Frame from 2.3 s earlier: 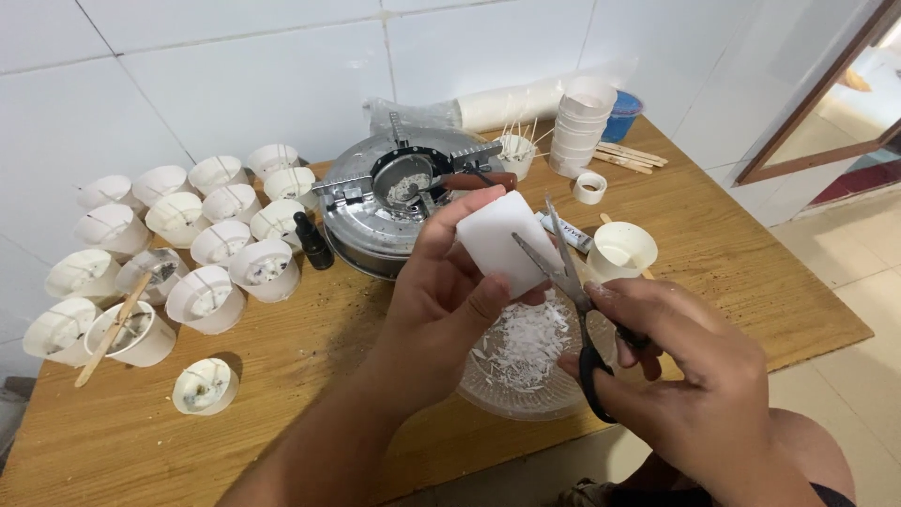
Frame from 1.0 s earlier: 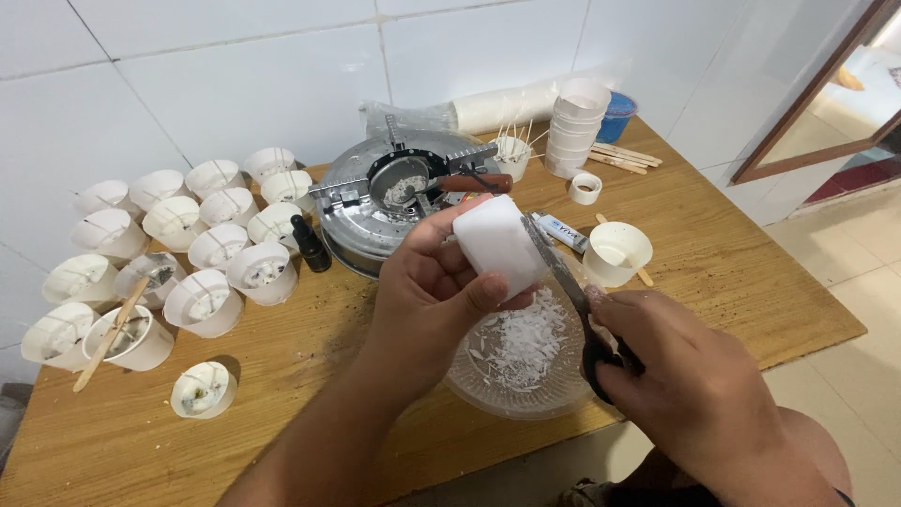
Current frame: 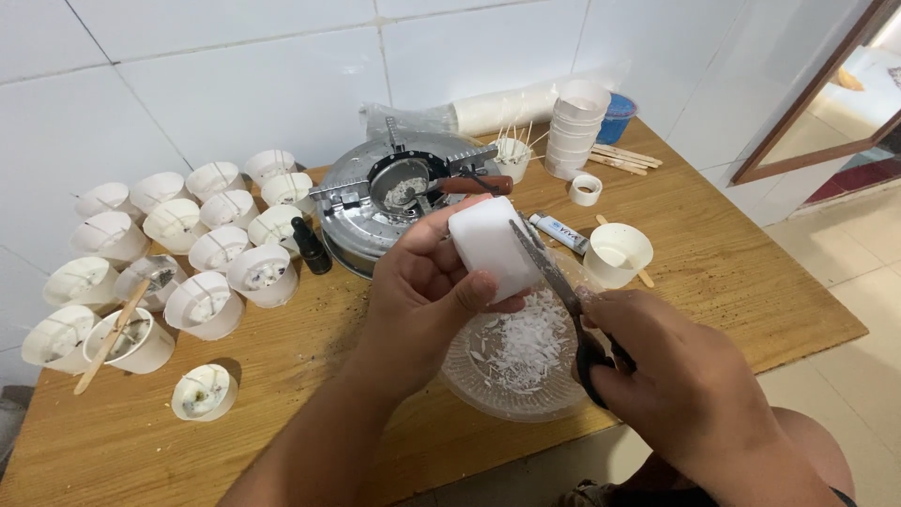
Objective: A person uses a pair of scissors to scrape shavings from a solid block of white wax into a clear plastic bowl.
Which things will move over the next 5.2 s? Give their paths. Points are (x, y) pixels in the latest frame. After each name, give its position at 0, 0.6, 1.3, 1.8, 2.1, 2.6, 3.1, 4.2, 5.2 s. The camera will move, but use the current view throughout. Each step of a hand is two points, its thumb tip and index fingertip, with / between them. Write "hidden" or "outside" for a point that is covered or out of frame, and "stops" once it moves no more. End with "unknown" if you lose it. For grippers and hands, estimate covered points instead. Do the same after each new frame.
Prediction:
white wax block: (494, 248) (501, 255) (506, 261) (503, 260) (493, 250) (492, 260) (500, 261) (499, 265) (513, 282)
black-handled scissors: (572, 303) (571, 305) (571, 310) (566, 308) (556, 292) (552, 305) (556, 320) (554, 310) (561, 313)
left hand: (496, 281)/(485, 209) (497, 287)/(494, 209) (502, 294)/(498, 212) (500, 289)/(499, 211) (487, 271)/(486, 210) (486, 274)/(494, 217) (490, 276)/(498, 222) (490, 275)/(498, 226) (512, 305)/(519, 251)
right hand: (606, 366)/(586, 308) (603, 368)/(583, 316) (598, 371)/(587, 324) (577, 355)/(572, 325) (580, 350)/(567, 315) (563, 362)/(560, 327) (554, 358)/(553, 334) (565, 360)/(569, 343) (548, 355)/(574, 343)

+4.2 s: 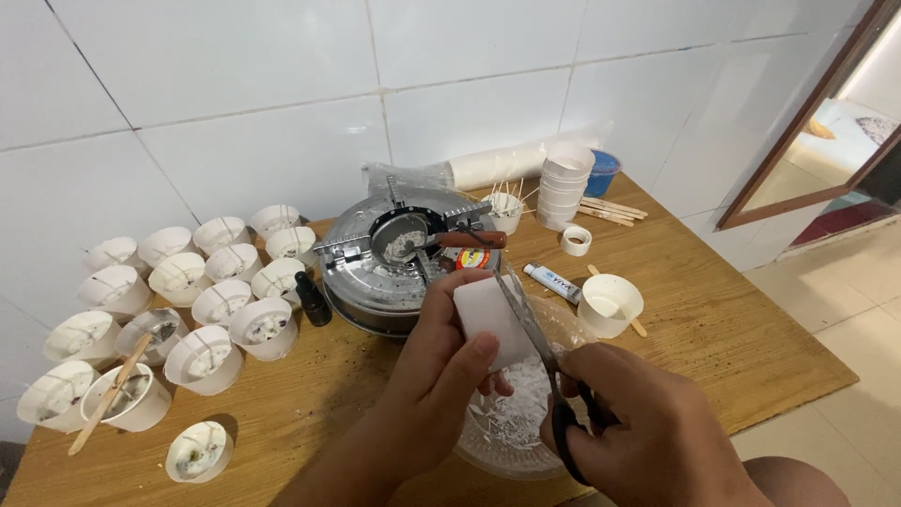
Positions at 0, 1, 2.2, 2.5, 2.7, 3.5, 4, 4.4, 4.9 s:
white wax block: (494, 323) (508, 340) (469, 295) (472, 305) (481, 312) (493, 329) (483, 318) (471, 309) (469, 310)
black-handled scissors: (549, 363) (555, 367) (584, 378) (573, 377) (554, 374) (557, 388) (549, 372) (537, 358) (535, 351)
left hand: (486, 333)/(492, 284) (507, 363)/(513, 309) (431, 298)/(466, 265) (436, 309)/(484, 265) (454, 318)/(494, 269) (471, 324)/(505, 314) (460, 312)/(507, 296) (447, 302)/(486, 301) (446, 305)/(486, 292)
right hand: (562, 414)/(565, 397) (545, 410)/(569, 398) (554, 433)/(574, 360) (546, 432)/(554, 344) (539, 435)/(545, 356) (579, 442)/(585, 425) (568, 425)/(574, 411) (565, 416)/(547, 385) (563, 398)/(557, 382)

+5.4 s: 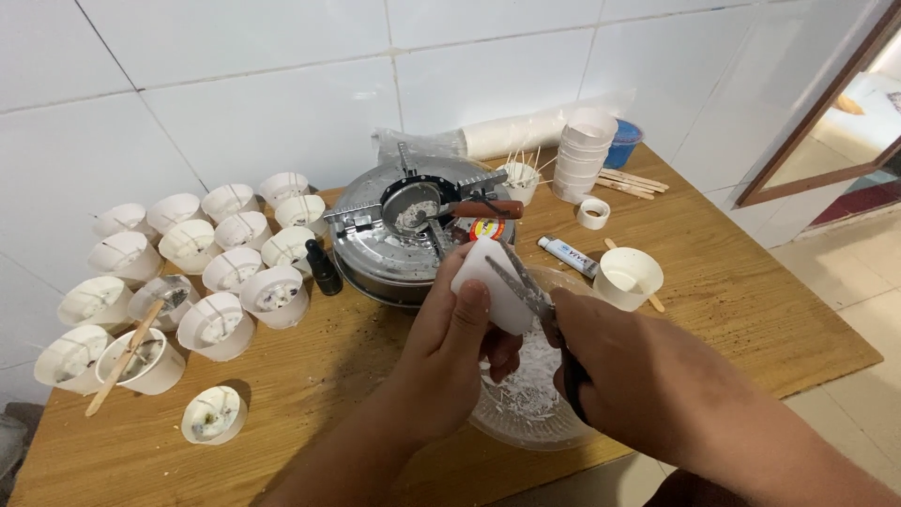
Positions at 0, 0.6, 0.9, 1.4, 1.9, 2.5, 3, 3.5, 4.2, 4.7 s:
black-handled scissors: (553, 325) (552, 326) (553, 329) (553, 327) (552, 338) (551, 327) (554, 328) (552, 334) (658, 291) (654, 305)
left hand: (474, 281)/(509, 256) (471, 276)/(511, 256) (477, 278)/(512, 263) (477, 277)/(511, 259) (482, 283)/(511, 264) (479, 281)/(509, 254) (486, 285)/(514, 265) (487, 282)/(513, 266) (512, 298)/(480, 250) (513, 299)/(485, 271)
right hand: (569, 364)/(576, 346) (571, 363)/(571, 343) (569, 365)/(565, 341) (569, 362)/(569, 345) (565, 374)/(552, 342) (566, 353)/(557, 342) (567, 358)/(555, 341) (559, 362)/(556, 337) (668, 382)/(660, 346) (713, 342)/(675, 295)

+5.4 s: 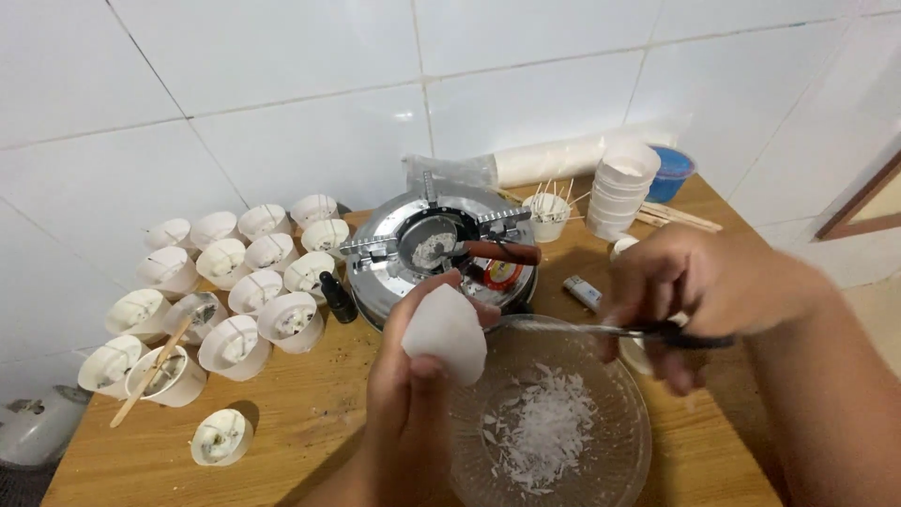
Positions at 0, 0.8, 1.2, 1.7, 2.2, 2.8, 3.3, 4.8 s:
white wax block: (446, 334) (470, 325) stops
black-handled scissors: (617, 331) (530, 360) (529, 365) (527, 347) (530, 354) (530, 366) stops
left hand: (424, 354)/(452, 277) (449, 348)/(464, 283) (453, 360)/(472, 282) (459, 355)/(467, 278) stops
right hand: (665, 390)/(621, 344) (532, 397)/(500, 313) (534, 379)/(503, 311) (537, 362)/(533, 343) (533, 368)/(512, 319) (534, 374)/(502, 306) (533, 377)/(507, 312) (523, 391)/(503, 320)

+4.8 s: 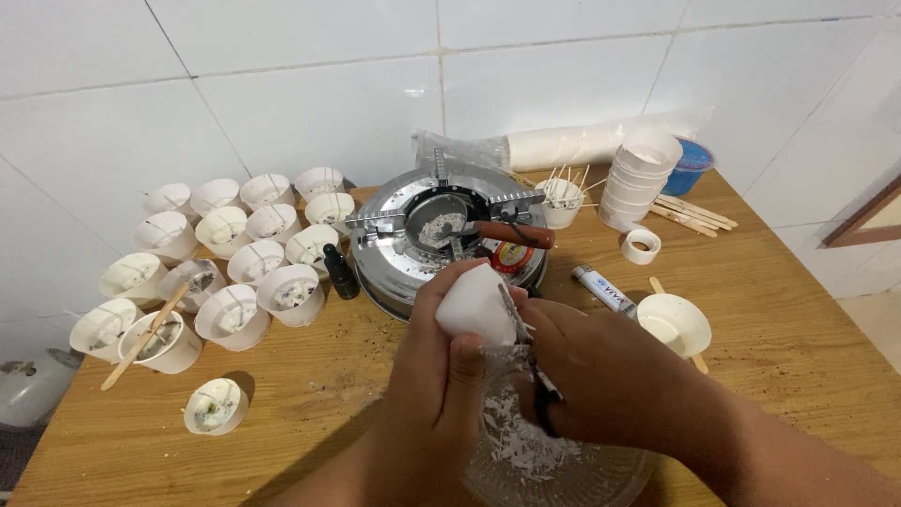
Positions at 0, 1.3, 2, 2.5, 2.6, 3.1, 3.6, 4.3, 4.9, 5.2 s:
black-handled scissors: (532, 359) (537, 340) (565, 332) (552, 332) (551, 334) (547, 337) (542, 338) (541, 347) (542, 344) (543, 337)
left hand: (472, 337)/(480, 264) (474, 347)/(476, 269) (463, 331)/(485, 283) (487, 335)/(498, 283) (492, 338)/(500, 284) (486, 337)/(506, 305) (491, 344)/(495, 282) stops
right hand: (526, 382)/(509, 307) (535, 350)/(521, 302) (546, 347)/(532, 331) (532, 363)/(550, 317) (523, 370)/(542, 318) (534, 350)/(545, 334) (531, 346)/(543, 334) (531, 367)/(544, 342) (532, 360)/(545, 339) (528, 351)/(548, 337)

